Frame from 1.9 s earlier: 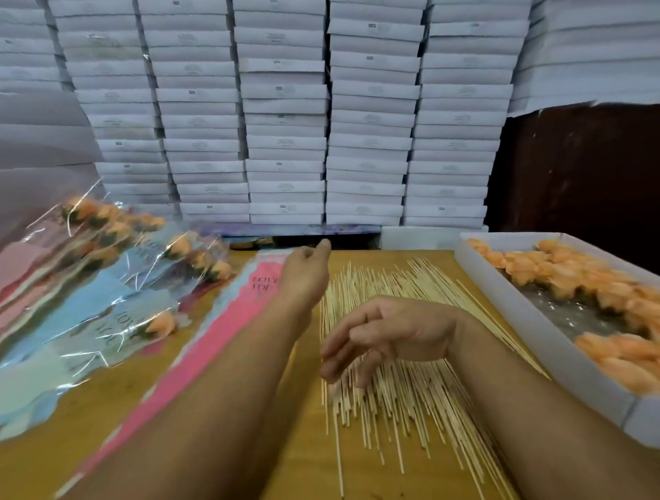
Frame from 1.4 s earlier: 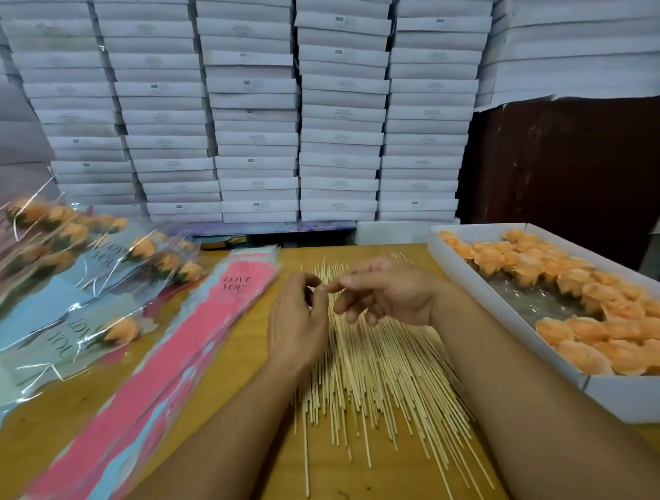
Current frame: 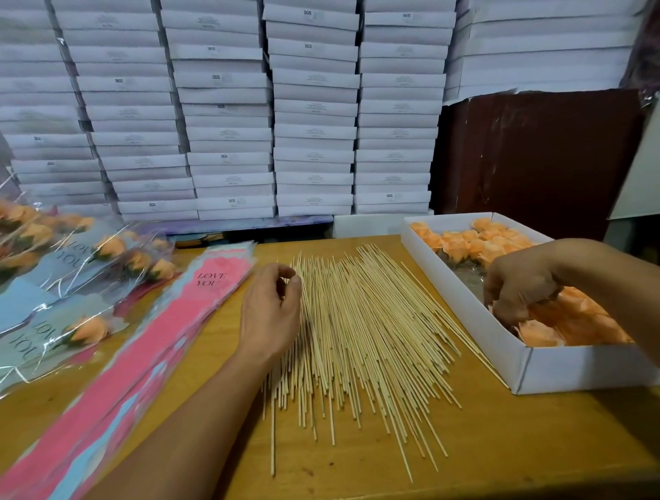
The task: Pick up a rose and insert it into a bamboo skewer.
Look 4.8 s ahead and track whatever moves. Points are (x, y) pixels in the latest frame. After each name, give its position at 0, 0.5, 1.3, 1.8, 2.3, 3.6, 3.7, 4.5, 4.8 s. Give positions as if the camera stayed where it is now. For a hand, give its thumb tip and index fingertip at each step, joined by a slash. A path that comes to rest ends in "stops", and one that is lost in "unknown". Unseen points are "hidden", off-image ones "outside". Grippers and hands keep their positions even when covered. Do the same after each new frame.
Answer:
peach rose head: hidden hidden (302, 279) (293, 274) (273, 261) (262, 257) (263, 257) (258, 259) (261, 264)
bamboo skewer: hidden hidden hidden hidden (356, 332) (350, 351) (350, 351) (350, 355) (343, 365)
left hand: (294, 274)/(296, 273) (320, 271)/(319, 267) (316, 284)/(312, 283) (308, 276)/(304, 283) (282, 263)/(290, 268) (263, 249)/(274, 254) (263, 248)/(274, 254) (264, 253)/(267, 257) (267, 260)/(272, 264)
right hand: (499, 327)/(489, 319) (449, 238)/(471, 257) (335, 258)/(347, 287) (355, 299)/(362, 304) (328, 277)/(314, 284) (299, 299)/(265, 261) (299, 299)/(264, 261) (295, 299)/(275, 263) (292, 301)/(272, 267)

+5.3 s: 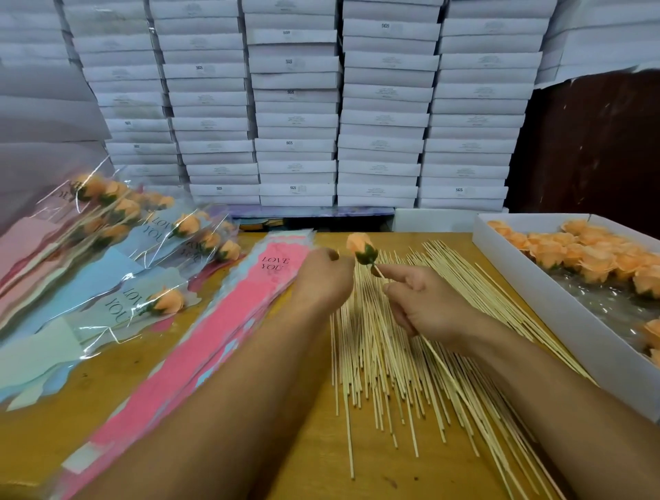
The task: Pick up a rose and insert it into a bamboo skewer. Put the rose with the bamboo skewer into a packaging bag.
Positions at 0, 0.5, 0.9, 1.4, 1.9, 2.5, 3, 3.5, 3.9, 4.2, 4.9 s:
peach rose head: (362, 248) (365, 248) (365, 249) (403, 251) (402, 231) (398, 236) (408, 245) (396, 243) (424, 182) (448, 159) (400, 196)
bamboo skewer: (431, 347) (430, 348) (435, 351) (441, 366) (431, 356) (430, 356) (430, 367) (460, 349) (422, 290) (403, 255) (364, 318)
pink LOVE YOU packaging bag: (191, 350) (225, 340) (213, 362) (391, 326) (391, 432) (398, 417) (398, 425) (361, 430) (297, 446) (298, 447) (322, 455)
left hand: (344, 253)/(339, 251) (267, 287)/(265, 282) (275, 279)/(266, 295) (364, 339)/(366, 323) (352, 264)/(320, 218) (352, 280)/(344, 264) (352, 291)/(351, 270) (347, 280)/(344, 273) (366, 315)/(366, 307) (360, 319)/(367, 315) (364, 305)/(368, 299)
right hand: (384, 284)/(367, 256) (385, 282)/(372, 256) (392, 284)/(372, 280) (374, 284)/(385, 292) (374, 285)/(391, 280) (364, 291)/(393, 283) (367, 303)/(397, 289) (401, 257)/(407, 279) (416, 220)/(400, 217) (431, 199)/(417, 193) (379, 236)/(365, 238)

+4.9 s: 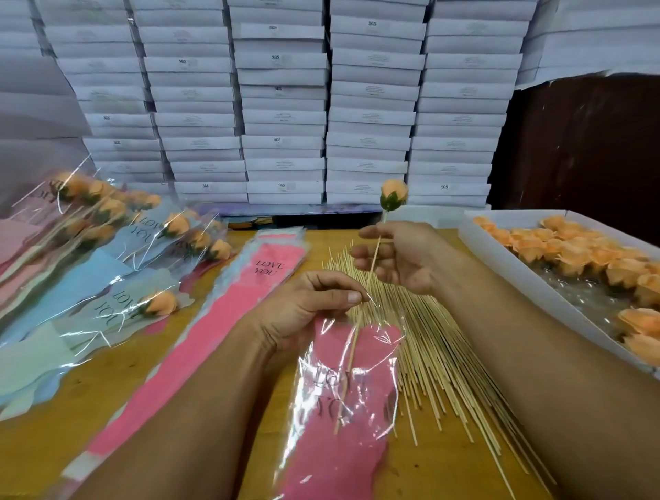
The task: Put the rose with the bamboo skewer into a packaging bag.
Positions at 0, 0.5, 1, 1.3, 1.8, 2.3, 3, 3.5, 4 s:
peach rose head: (393, 195) (352, 216) (372, 260) (371, 265) (372, 272) (369, 281) (366, 291) (375, 330) (410, 292)
bamboo skewer: (360, 314) (363, 356) (368, 389) (375, 379) (383, 372) (377, 376) (392, 387) (402, 410) (385, 333)
pink LOVE YOU packaging bag: (335, 448) (362, 435) (357, 455) (361, 447) (371, 437) (369, 436) (389, 439) (404, 444) (331, 401)
left hand: (362, 303)/(366, 297) (357, 294)/(364, 290) (370, 307)/(378, 301) (369, 295)/(372, 287) (365, 286)/(367, 279) (361, 282)/(363, 274) (356, 298)/(365, 308) (356, 315)/(360, 316) (369, 300)/(379, 330)
right hand: (373, 234)/(359, 236) (364, 252)/(345, 266) (376, 253)/(367, 245) (368, 261)/(369, 256) (368, 267)/(364, 260) (370, 251)/(359, 270) (365, 286)/(359, 273) (349, 283)/(359, 307) (406, 235)/(415, 251)

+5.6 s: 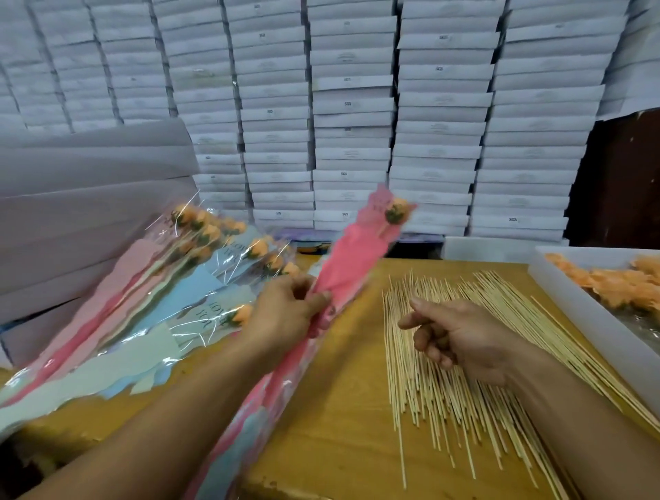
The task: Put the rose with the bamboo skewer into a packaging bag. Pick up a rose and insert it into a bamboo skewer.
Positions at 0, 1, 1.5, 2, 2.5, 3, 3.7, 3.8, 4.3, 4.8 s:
peach rose head: (397, 211) hidden hidden (187, 210) stops
pink LOVE YOU packaging bag: (315, 309) hidden hidden hidden (231, 248) stops
peach rose head: (652, 297) (652, 297) (652, 297) (652, 297) (652, 297) (652, 297) (562, 299) (551, 299) (494, 300) (444, 307)

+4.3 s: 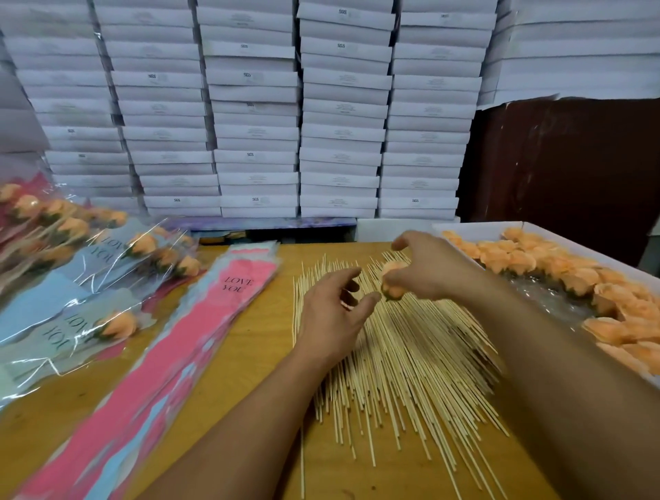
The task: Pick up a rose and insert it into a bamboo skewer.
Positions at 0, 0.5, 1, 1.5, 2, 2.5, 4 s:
peach rose head: (393, 279) (346, 292) (339, 286) (317, 272) (311, 272) stops
bamboo skewer: hidden hidden hidden (382, 334) (393, 340) (401, 371) (422, 377)
left hand: (376, 290)/(363, 263) (352, 283)/(340, 267) (331, 276)/(338, 274) (315, 264)/(320, 268) (307, 264)/(312, 266) (305, 261)/(308, 266) (307, 261)/(304, 260)
right hand: (385, 280)/(389, 242) (371, 295)/(380, 309) (366, 317)/(381, 320) (370, 301)/(357, 292) (355, 292)/(329, 278) (349, 297)/(324, 290) (349, 308)/(315, 272)

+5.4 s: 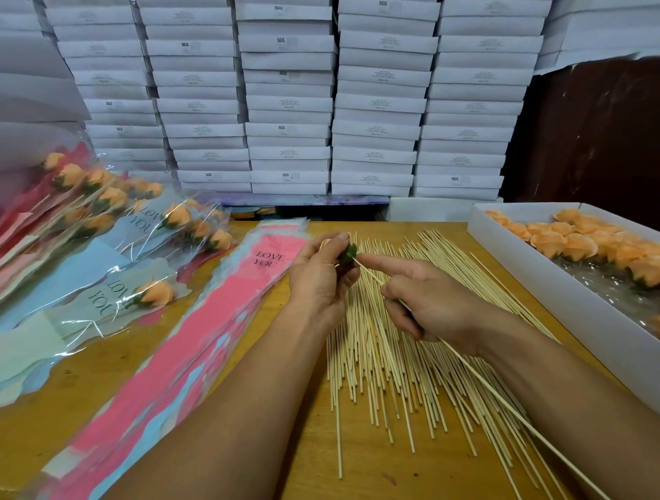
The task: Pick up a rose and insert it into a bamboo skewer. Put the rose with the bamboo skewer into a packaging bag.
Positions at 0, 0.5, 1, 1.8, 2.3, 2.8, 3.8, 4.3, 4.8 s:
peach rose head: (344, 250) (341, 253) (371, 228) (370, 235) (369, 240) (402, 227) (403, 218) (403, 225) (430, 209)
bamboo skewer: (469, 366) (460, 372) (451, 348) (451, 346) (469, 355) (453, 348) (454, 340) (455, 346) (442, 305)
pink LOVE YOU packaging bag: (184, 350) (184, 350) (184, 350) (222, 345) (216, 349) (309, 422) (398, 405) (392, 413) (356, 446)
left hand: (349, 238)/(343, 234) (354, 240)/(345, 234) (297, 283)/(289, 273) (260, 269)/(261, 269) (253, 257)/(252, 264) (339, 277)/(343, 282) (365, 273)/(346, 243) (347, 266)/(345, 270) (359, 288)/(354, 285)
right hand: (386, 288)/(353, 249) (385, 290)/(351, 263) (403, 270)/(377, 267) (402, 274)/(377, 271) (405, 276)/(378, 277) (397, 261)/(394, 265) (385, 286)/(408, 278) (383, 295)/(408, 284) (421, 232)/(421, 234)

